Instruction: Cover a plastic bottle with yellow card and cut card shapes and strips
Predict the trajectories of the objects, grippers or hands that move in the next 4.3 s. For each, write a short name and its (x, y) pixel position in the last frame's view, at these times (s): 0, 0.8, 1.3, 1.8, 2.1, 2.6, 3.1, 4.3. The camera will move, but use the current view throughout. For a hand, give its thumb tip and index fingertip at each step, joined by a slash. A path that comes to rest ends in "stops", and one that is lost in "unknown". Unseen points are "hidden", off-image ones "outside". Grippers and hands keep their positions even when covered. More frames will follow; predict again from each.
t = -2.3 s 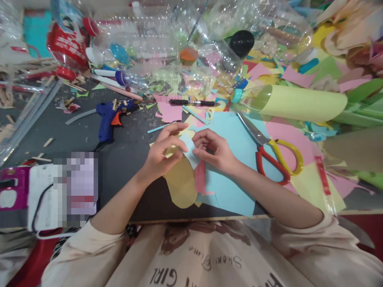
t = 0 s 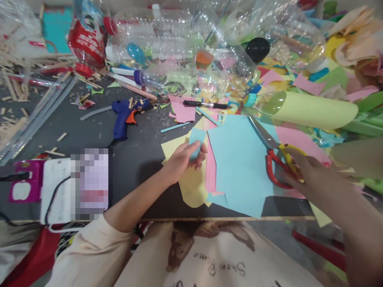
small light blue card piece: (196, 143) (195, 143) (202, 146) (203, 146) (203, 146) (202, 145) (202, 145) (189, 145)
scissors with red and yellow handles: (276, 150) (273, 162) (257, 170) (254, 172) (254, 173) (257, 174) (257, 175) (276, 140)
left hand: (203, 140)/(204, 152) (206, 144)/(205, 153) (213, 147)/(204, 166) (213, 150)/(205, 168) (214, 150)/(211, 163) (210, 149)/(211, 161) (211, 150)/(212, 164) (190, 135)/(202, 144)
right hand: (280, 166)/(282, 150) (264, 167)/(273, 157) (248, 176)/(249, 164) (243, 180)/(245, 169) (243, 183)/(244, 176) (244, 184)/(246, 181) (246, 185)/(246, 181) (278, 149)/(278, 135)

